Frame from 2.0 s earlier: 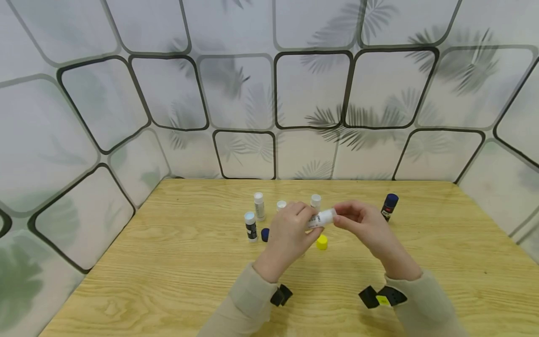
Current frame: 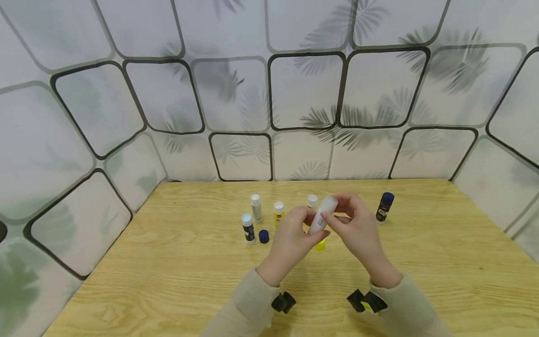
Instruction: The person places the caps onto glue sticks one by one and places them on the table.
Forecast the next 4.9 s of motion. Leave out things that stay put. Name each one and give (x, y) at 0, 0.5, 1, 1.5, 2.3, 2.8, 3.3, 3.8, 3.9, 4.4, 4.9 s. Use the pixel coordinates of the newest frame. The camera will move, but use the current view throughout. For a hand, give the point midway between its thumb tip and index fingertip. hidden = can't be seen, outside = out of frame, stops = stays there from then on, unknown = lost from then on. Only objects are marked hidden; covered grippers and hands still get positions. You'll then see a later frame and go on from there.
white glue stick: (323, 215) (342, 199) (355, 200) (355, 207) stops
left hand: (324, 225) (317, 225) (316, 225) (316, 226) (315, 226) (315, 226) (314, 226) (307, 220) (304, 218) (298, 214) (295, 213)
right hand: (327, 206) (350, 189) (360, 190) (362, 198) (360, 198) (361, 198) (362, 192) (364, 186) (361, 186) (347, 190) (324, 197)

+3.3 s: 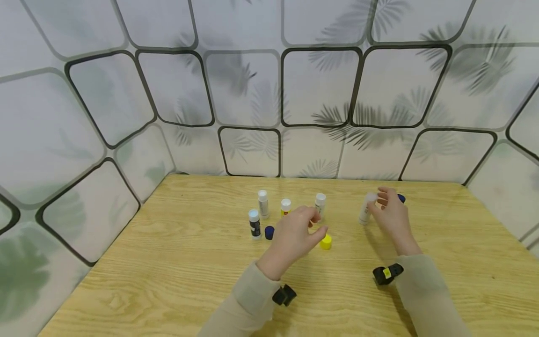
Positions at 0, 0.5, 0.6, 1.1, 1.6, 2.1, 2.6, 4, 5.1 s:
white glue stick: (319, 207) (319, 207) (319, 207) (319, 207) (319, 207) (318, 208) (318, 208) (330, 197) (312, 205)
left hand: (323, 226) (316, 219) (313, 217) (307, 213) (304, 212) (303, 212) (304, 213) (305, 210) (309, 209)
right hand: (373, 194) (375, 187) (373, 187) (358, 191) (333, 197) (321, 201) (319, 204) (335, 192) (315, 200)

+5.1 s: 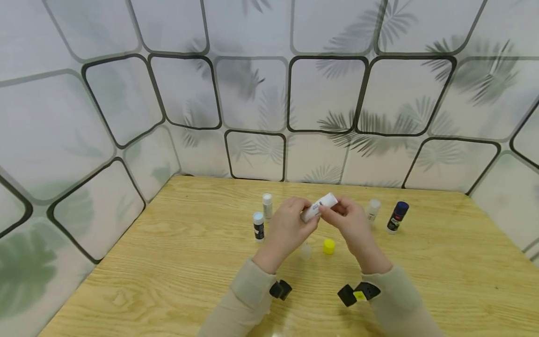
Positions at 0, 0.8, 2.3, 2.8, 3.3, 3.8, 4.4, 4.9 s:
white glue stick: (319, 208) (317, 210) (294, 202) (294, 201) (296, 199) (297, 200) (300, 204) (303, 207)
translucent glue stick cap: (306, 251) (306, 251) (306, 251) (306, 250) (305, 248) (308, 230) (325, 201) (325, 200)
left hand: (314, 212) (314, 213) (292, 205) (293, 205) (294, 203) (294, 204) (299, 207) (301, 210)
right hand: (320, 204) (317, 207) (301, 246) (302, 251) (306, 252) (307, 230) (328, 200) (328, 199)

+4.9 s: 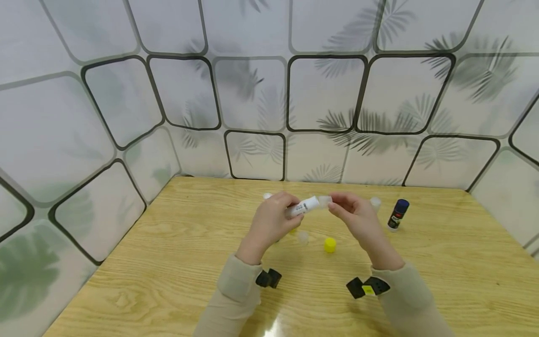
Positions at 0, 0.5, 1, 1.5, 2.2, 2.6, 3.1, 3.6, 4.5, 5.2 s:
white glue stick: (302, 208) (306, 209) (309, 211) (310, 211) (314, 209) (314, 208) (318, 210) (318, 207) (345, 198) (346, 210)
translucent glue stick cap: (325, 200) (324, 202) (323, 205) (323, 206) (326, 202) (326, 201) (331, 200) (328, 196) (353, 190) (349, 201)
left hand: (301, 211) (302, 212) (305, 213) (307, 213) (310, 210) (312, 211) (316, 215) (315, 214) (311, 211) (311, 211)
right hand: (327, 200) (327, 200) (325, 203) (325, 204) (327, 200) (327, 200) (329, 200) (324, 196) (350, 190) (349, 201)

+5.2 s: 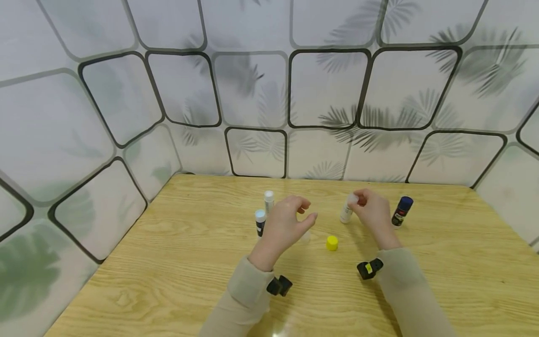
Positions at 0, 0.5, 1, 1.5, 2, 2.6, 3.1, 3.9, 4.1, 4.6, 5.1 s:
left hand: (313, 210) (313, 210) (314, 211) (313, 211) (307, 207) (297, 204) (295, 202) (296, 203) (296, 205) (296, 210) (296, 210)
right hand: (352, 198) (351, 198) (350, 198) (352, 197) (359, 191) (344, 197) (339, 201) stops

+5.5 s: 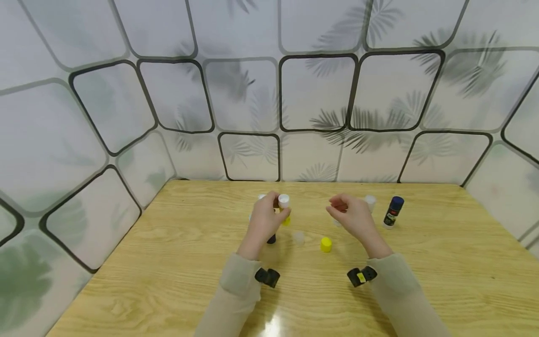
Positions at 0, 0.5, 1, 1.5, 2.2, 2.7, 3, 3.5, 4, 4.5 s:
yellow glue stick: (285, 210) (287, 209) (282, 207) (284, 206) (287, 209) (287, 209) (287, 209) (288, 209) (294, 211) (300, 214)
yellow glue stick cap: (326, 244) (326, 244) (326, 244) (326, 244) (325, 242) (324, 243) (324, 242) (320, 208) stops
left hand: (287, 205) (285, 204) (285, 199) (289, 204) (289, 210) (288, 211) (289, 211) (291, 211) (296, 213) (301, 216)
right hand: (328, 205) (326, 207) (323, 212) (320, 229) (321, 243) (324, 243) (323, 239) (322, 207) (322, 201) (319, 203)

